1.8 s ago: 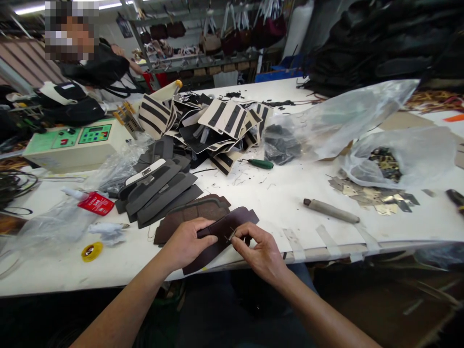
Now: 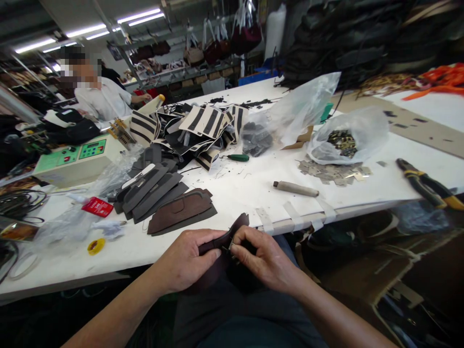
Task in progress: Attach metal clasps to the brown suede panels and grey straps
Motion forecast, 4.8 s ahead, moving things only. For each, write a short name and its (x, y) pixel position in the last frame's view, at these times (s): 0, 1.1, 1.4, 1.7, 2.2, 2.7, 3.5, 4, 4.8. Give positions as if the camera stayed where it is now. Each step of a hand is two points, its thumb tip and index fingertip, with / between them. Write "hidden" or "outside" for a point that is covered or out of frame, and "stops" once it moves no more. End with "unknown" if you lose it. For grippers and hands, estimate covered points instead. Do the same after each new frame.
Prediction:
brown suede panel with grey back: (218, 246) (215, 252) (217, 244) (219, 246) (224, 258) (221, 260) (211, 257) (210, 258) (213, 268)
metal clasp: (230, 248) (225, 247) (226, 247) (226, 251) (223, 265) (220, 269) (214, 264) (215, 268) hidden
left hand: (220, 253)/(237, 236) (218, 253)/(221, 249) (221, 254)/(225, 250) (214, 251)/(220, 246) (210, 259)/(221, 257) (212, 264)/(223, 261) (208, 260)/(211, 256) (207, 261)/(209, 259) (209, 272)/(213, 266)
right hand: (233, 247)/(238, 253) (229, 247)/(234, 254) (229, 246)/(233, 256) (233, 256)/(236, 237) (229, 261)/(235, 254) (227, 262)/(233, 262) (222, 258)/(215, 252) (221, 264)/(217, 261) (224, 278)/(217, 271)

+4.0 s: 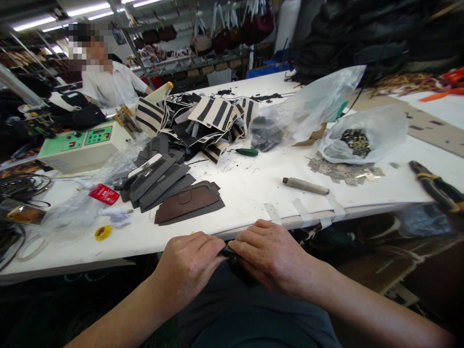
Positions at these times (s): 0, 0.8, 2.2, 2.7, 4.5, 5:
brown suede panel with grey back: (226, 249) (230, 259) (233, 233) (230, 229) (236, 235) (237, 229)
metal clasp: (232, 260) hidden (237, 243) hidden hidden hidden
left hand: (224, 253)/(225, 251) (226, 263)/(231, 258) (222, 244)/(225, 242) (237, 255)/(241, 246) (249, 275)/(248, 242) (233, 245)/(244, 241)
right hand: (238, 256)/(233, 253) (243, 269)/(234, 262) (253, 222)/(255, 218) (242, 225)/(237, 220) (333, 176)/(335, 177) (327, 166)/(332, 166)

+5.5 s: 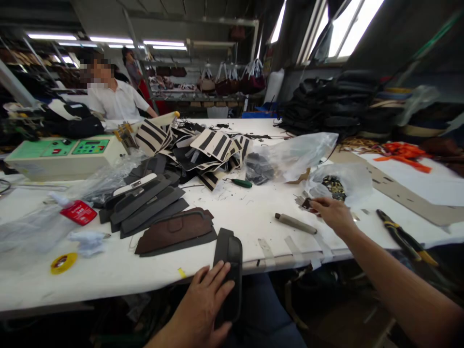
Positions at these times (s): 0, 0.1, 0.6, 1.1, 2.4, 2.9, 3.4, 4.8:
brown suede panel with grey back: (228, 271) (228, 271) (226, 271) (226, 269) (224, 265) (225, 266) (226, 268) (239, 292)
small flat metal plate: (294, 217) (289, 220) (233, 271) (232, 268) (232, 268) (232, 272) (231, 274) (229, 279)
tape-wrapped metal rod tool: (296, 223) (296, 223) (296, 223) (296, 223) (246, 245) (244, 257) (252, 266) (278, 247)
left hand: (230, 317)/(235, 285) (229, 322)/(235, 287) (225, 317)/(230, 282) (227, 316)/(233, 276) (231, 319)/(232, 273) (230, 321)/(231, 273) (231, 320)/(230, 270) (228, 282)/(231, 292)

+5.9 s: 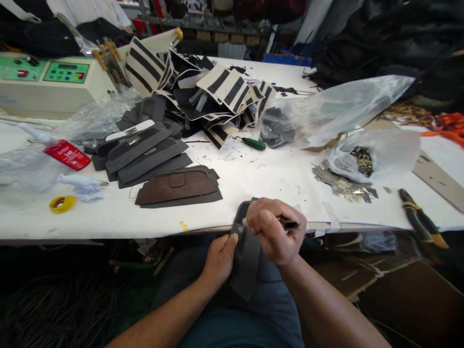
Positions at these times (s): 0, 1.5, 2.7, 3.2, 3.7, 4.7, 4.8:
brown suede panel with grey back: (245, 247) (120, 129) hidden (127, 145) stops
brown suede panel with grey back: (178, 186) (178, 186) hidden hidden (240, 206) (230, 204) (230, 204)
metal clasp: hidden hidden hidden hidden (371, 139) (252, 216) (245, 224)
tape-wrapped metal rod tool: (270, 223) (297, 198) stops
left hand: (239, 233)/(238, 250) (132, 131)/(128, 126) unknown
right hand: (250, 213)/(253, 231) (279, 188)/(280, 180) (352, 144)/(357, 142) unknown

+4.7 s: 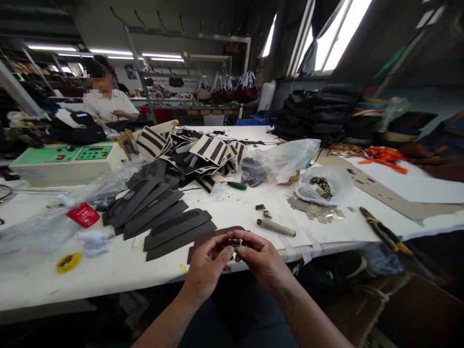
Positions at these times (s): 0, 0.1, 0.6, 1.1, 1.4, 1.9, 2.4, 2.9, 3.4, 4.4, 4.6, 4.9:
metal clasp: (235, 243) (230, 250) (222, 268) (226, 265) (228, 269) (228, 268) (234, 269) (236, 271) (228, 263) (234, 250) (232, 241) (231, 242)
left hand: (231, 246)/(232, 236) (227, 252)/(228, 244) (218, 268)/(214, 258) (223, 276)/(224, 264) (221, 271)/(225, 268) (220, 265)/(223, 280) (225, 272)/(226, 265) (232, 277)/(235, 266) (225, 272)/(223, 244) (219, 247)/(215, 228) (217, 243)/(214, 228) (217, 242)/(220, 234)
right hand: (239, 249)/(235, 234) (233, 256)/(229, 241) (224, 267)/(226, 256) (230, 277)/(224, 260) (230, 280)/(230, 268) (235, 272)/(228, 268) (240, 271)/(235, 269) (236, 275)/(237, 268) (231, 264)/(234, 267) (235, 250)/(238, 256) (232, 242)/(234, 245) (232, 241)/(234, 244)

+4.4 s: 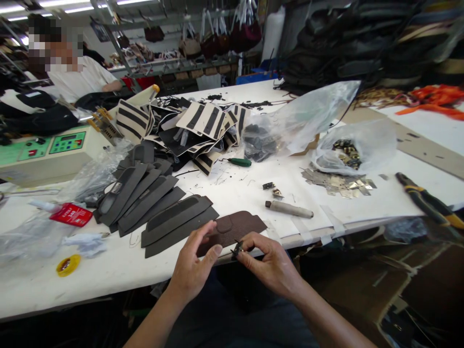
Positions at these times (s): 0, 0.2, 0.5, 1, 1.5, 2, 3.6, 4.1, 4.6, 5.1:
brown suede panel with grey back: (231, 229) (227, 228) (226, 234) (225, 242) (229, 249) (229, 261) hidden hidden (234, 288) (241, 300)
metal clasp: (237, 251) (236, 235) (234, 235) (236, 239) (238, 248) (243, 257) hidden hidden (229, 308) (238, 319)
left hand: (219, 246)/(214, 222) (219, 236)/(215, 218) (219, 236)/(222, 226) (222, 245)/(232, 231) (227, 255)/(243, 238) (233, 270)/(243, 253) (227, 302)/(231, 282) unknown
right hand: (238, 251)/(242, 257) (236, 236)/(239, 238) (236, 234)/(238, 238) (237, 241)/(239, 245) (241, 250)/(244, 255) (246, 260)/(247, 266) unknown

